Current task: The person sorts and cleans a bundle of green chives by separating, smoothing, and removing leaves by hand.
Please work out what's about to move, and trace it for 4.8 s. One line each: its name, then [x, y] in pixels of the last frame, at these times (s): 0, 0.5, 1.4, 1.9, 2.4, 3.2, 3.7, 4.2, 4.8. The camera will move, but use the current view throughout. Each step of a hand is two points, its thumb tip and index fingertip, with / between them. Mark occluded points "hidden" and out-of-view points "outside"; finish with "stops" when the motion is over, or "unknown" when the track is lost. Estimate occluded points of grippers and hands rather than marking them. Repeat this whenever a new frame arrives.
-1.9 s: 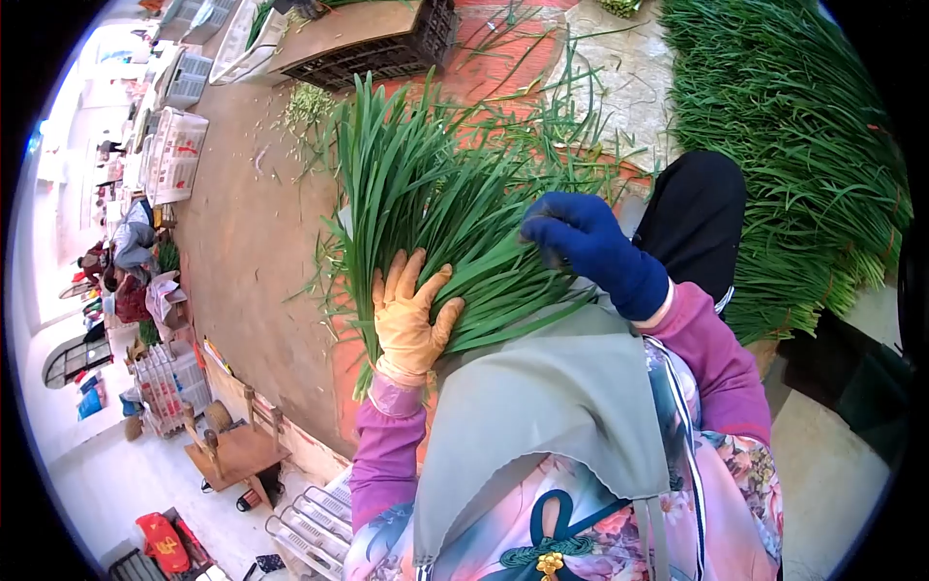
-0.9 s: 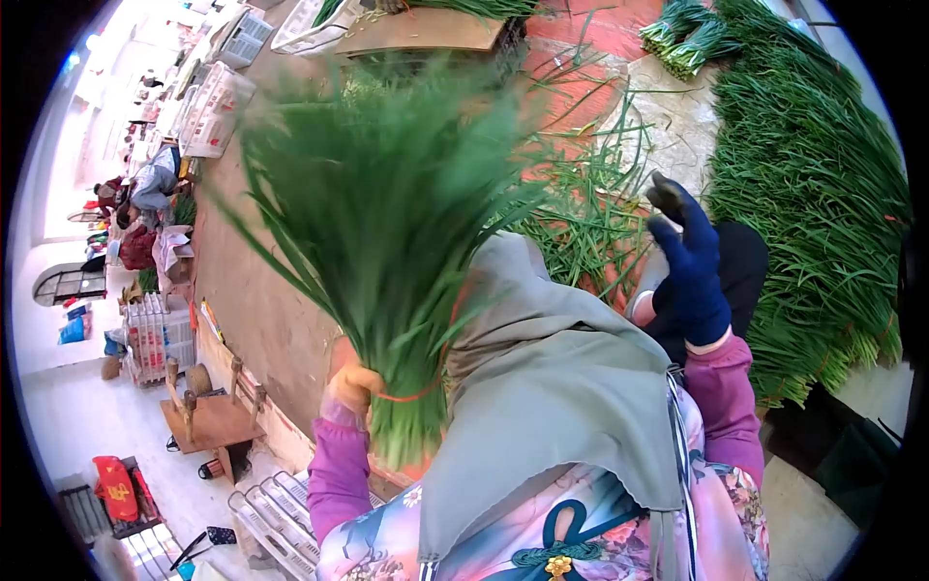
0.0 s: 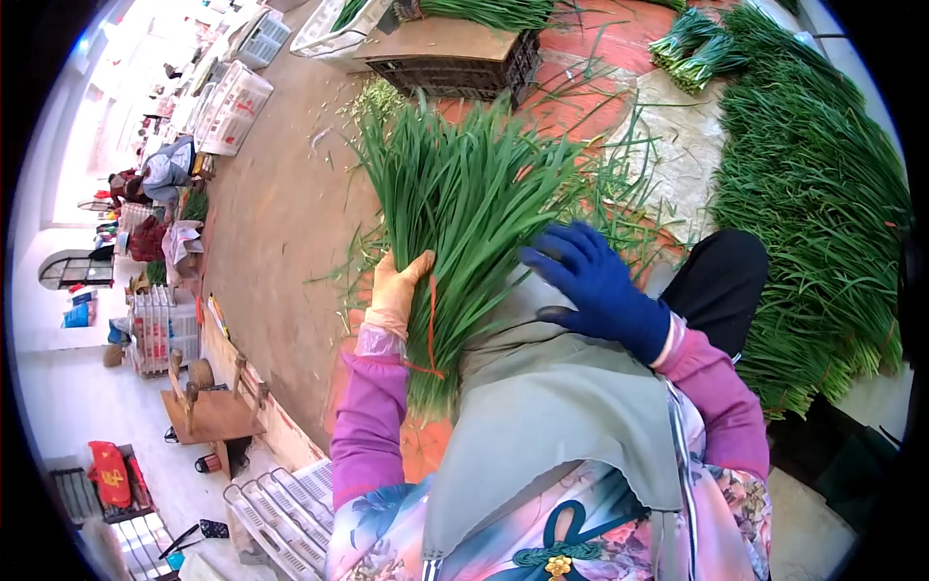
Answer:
chive bundle tied with a long-tailed red string: [450, 247] [448, 268] [475, 263] [484, 253] [506, 250] [514, 247] [523, 256] [537, 258] [525, 266]
left hand: [431, 255]/[422, 241] [389, 260]/[392, 253] [418, 256]/[420, 249] [449, 257]/[450, 248] [478, 260]/[478, 244] [482, 256]/[480, 238] [492, 262]/[488, 245] [505, 269]/[496, 247] [465, 351]/[444, 258]
right hand: [548, 305]/[526, 253] [529, 331]/[492, 312] [537, 316]/[513, 300] [540, 257]/[532, 228] [507, 218]/[498, 179] [525, 222]/[531, 200] [572, 153]/[564, 143] [579, 120]/[548, 89] [675, 172]/[661, 167]

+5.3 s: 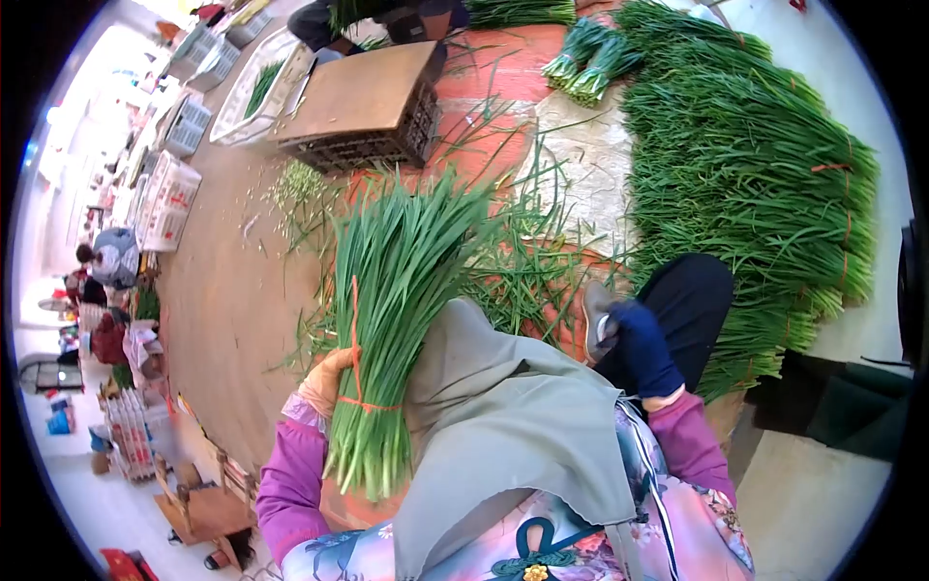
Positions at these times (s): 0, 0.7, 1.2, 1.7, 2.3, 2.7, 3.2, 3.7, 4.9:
chive bundle tied with a long-tailed red string: [389, 327] [453, 63] [506, 77] stops
chive bundle tied with a red band: hidden hidden hidden hidden hidden [711, 369] [745, 345] [831, 300] [407, 334]
left hand: [357, 352]/[375, 346] [456, 24]/[435, 27] [512, 260]/[506, 258] [502, 290]/[507, 296] [518, 286]/[515, 284] [509, 286]/[500, 280] [502, 274]/[491, 262] [448, 302]/[456, 291] [413, 394]/[376, 343]
right hand: [613, 316]/[604, 306] [558, 332]/[546, 329] [639, 322]/[618, 318] [720, 387]/[719, 382] [797, 338]/[797, 343] [802, 331]/[800, 329] [808, 362]/[809, 355] [848, 280]/[875, 253] [416, 507]/[410, 508]

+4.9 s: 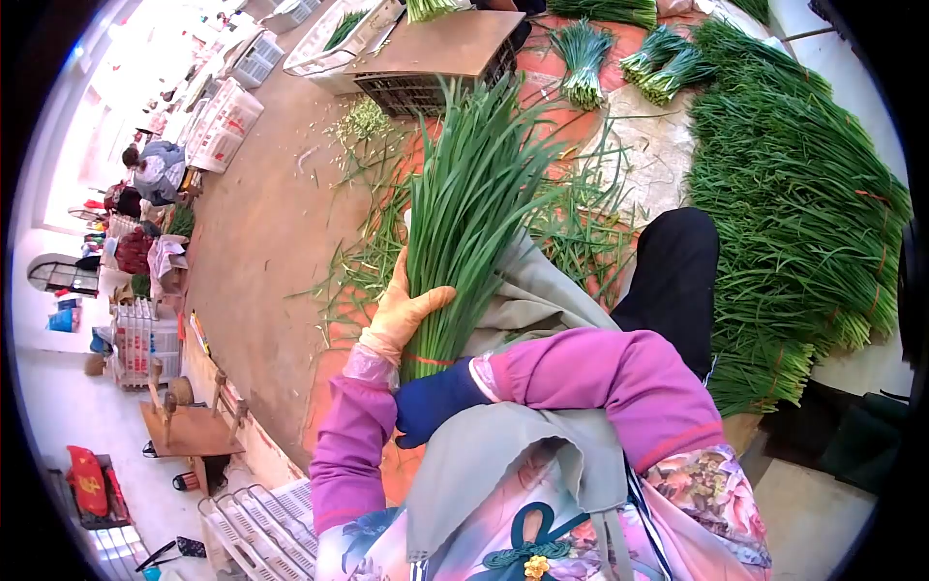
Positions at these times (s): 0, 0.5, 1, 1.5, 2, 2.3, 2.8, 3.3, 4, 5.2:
chive bundle tied with a red band: [457, 240] [457, 257] [423, 270] [424, 266] [426, 255] [427, 266] [431, 264] [432, 259] [451, 274] [426, 256]
left hand: [450, 295]/[423, 245] [437, 269]/[416, 238] [401, 288]/[390, 268] [399, 289]/[388, 271] [412, 289]/[396, 267] [401, 291]/[391, 276] [412, 292]/[401, 276] [421, 293]/[404, 274] [407, 317]/[373, 278] [406, 295]/[405, 277]
right hand: [416, 433]/[410, 433] [439, 400]/[429, 394] [469, 300]/[442, 277] [528, 278]/[509, 238] [473, 281]/[454, 257] [473, 308]/[460, 283] [459, 255]/[462, 244] [459, 275]/[465, 269] [584, 173]/[575, 173] [509, 254]/[499, 228]

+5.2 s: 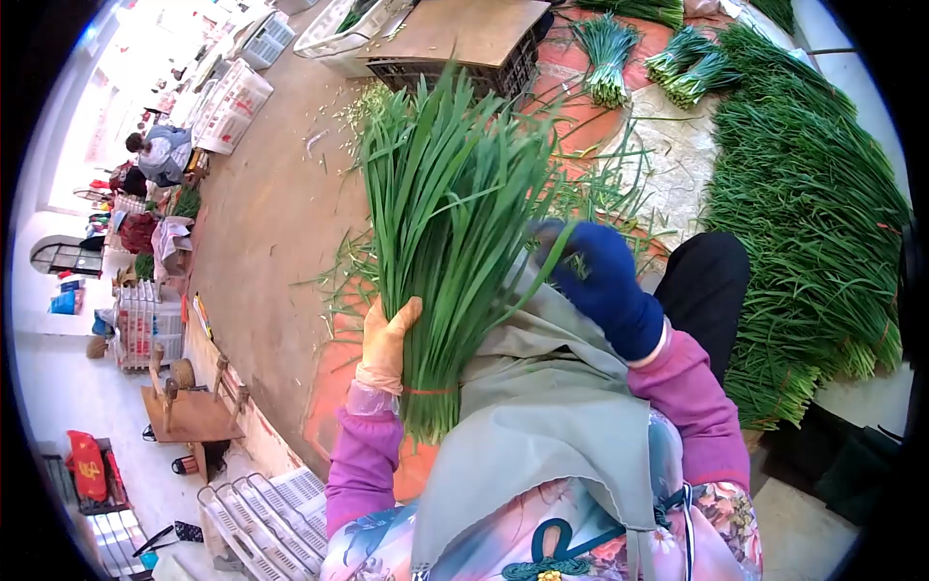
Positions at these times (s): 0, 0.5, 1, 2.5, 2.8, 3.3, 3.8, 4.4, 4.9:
chive bundle tied with a red band: [440, 261] [425, 275] [432, 256] [442, 271] [443, 273] [459, 290] [462, 289] [479, 295] [488, 296]
left hand: [417, 303]/[416, 282] [387, 309]/[390, 299] [398, 311]/[405, 297] [381, 306]/[402, 297] [390, 312]/[405, 303] [409, 326]/[414, 311] [408, 327]/[412, 310] [409, 338]/[415, 320] [411, 337]/[419, 321]
right hand: [534, 272]/[524, 243] [486, 364]/[458, 319] [449, 339]/[411, 296] [506, 367]/[484, 349] [543, 288]/[538, 247] [570, 187]/[560, 183] [556, 233]/[536, 229] [665, 159]/[637, 168] [554, 185]/[537, 176]

